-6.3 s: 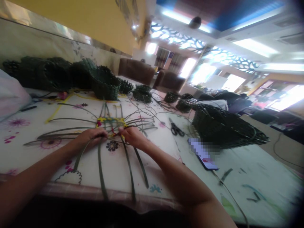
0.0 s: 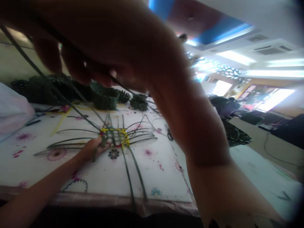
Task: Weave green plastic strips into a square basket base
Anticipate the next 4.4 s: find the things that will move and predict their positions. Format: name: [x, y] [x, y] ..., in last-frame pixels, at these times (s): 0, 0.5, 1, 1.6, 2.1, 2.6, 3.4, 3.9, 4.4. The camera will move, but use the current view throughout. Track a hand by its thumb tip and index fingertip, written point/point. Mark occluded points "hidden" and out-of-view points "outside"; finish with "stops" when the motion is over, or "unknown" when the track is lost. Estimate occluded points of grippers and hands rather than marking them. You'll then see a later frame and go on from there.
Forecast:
long green plastic strip: hidden [273, 101] [255, 186] [150, 185] [159, 188] [166, 190] [147, 136] [156, 142] hidden

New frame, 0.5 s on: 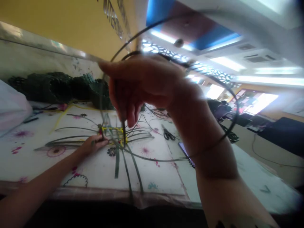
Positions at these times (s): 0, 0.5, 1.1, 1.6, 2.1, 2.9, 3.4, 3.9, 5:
long green plastic strip: [235, 101] [225, 161] [148, 177] [156, 182] [161, 185] [145, 135] [153, 141] hidden hidden
right hand: [90, 64]/[113, 106] [126, 89]/[130, 119] outside unknown

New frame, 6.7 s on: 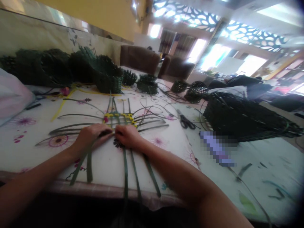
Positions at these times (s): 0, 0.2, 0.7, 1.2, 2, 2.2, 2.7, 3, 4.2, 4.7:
right hand: [116, 134]/[116, 136] [117, 135]/[116, 136] [114, 134]/[116, 134] [120, 138]/[119, 137] [124, 137]/[120, 141] [124, 137]/[119, 138] [122, 131]/[122, 132] [119, 133]/[124, 133] [134, 127]/[128, 127] [131, 125]/[130, 127]

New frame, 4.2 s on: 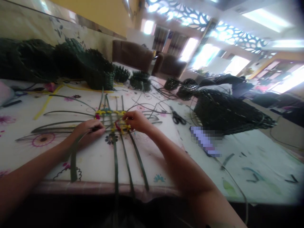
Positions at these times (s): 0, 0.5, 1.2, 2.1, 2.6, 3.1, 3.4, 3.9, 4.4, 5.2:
left hand: [104, 129]/[101, 132] [104, 129]/[102, 132] [105, 130]/[101, 132] [104, 130]/[101, 133] [104, 130]/[101, 132] [105, 130]/[104, 133] [104, 129]/[101, 132] [107, 131]/[98, 134] [105, 133]/[95, 136] [109, 133]/[102, 133]
right hand: [127, 123]/[120, 123] [123, 122]/[122, 123] [123, 120]/[123, 122] [114, 137]/[113, 138] [113, 136]/[114, 139] [112, 135]/[114, 139] [109, 133]/[113, 138] [108, 137]/[111, 140] [110, 133]/[113, 138] [113, 137]/[111, 135]

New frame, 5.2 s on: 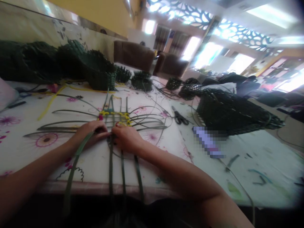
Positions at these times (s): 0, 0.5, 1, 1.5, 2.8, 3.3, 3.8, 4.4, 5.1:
right hand: [115, 137]/[112, 135] [114, 139]/[110, 140] [110, 137]/[107, 138] [116, 132]/[116, 135] [120, 133]/[118, 136] [118, 130]/[117, 132] [119, 138]/[117, 137] [119, 130]/[113, 128] [117, 134]/[112, 135]

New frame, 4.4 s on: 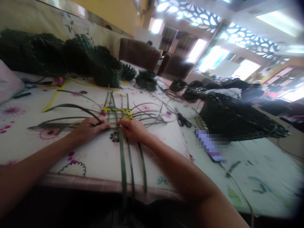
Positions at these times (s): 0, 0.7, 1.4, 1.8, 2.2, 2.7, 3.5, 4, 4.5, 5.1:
left hand: [112, 123]/[106, 129] [91, 135]/[94, 131] [110, 142]/[116, 129] [117, 131]/[113, 134] [115, 132]/[115, 132] [118, 132]/[117, 133] [118, 132]/[118, 134] [120, 130]/[117, 131] stops
right hand: [122, 128]/[116, 126] [120, 132]/[114, 132] [120, 132]/[114, 132] [119, 133]/[118, 135] [124, 132]/[123, 131] [123, 130]/[122, 132] [124, 127]/[121, 130] [128, 128]/[125, 131] [131, 134]/[126, 137] [126, 142]/[120, 140]

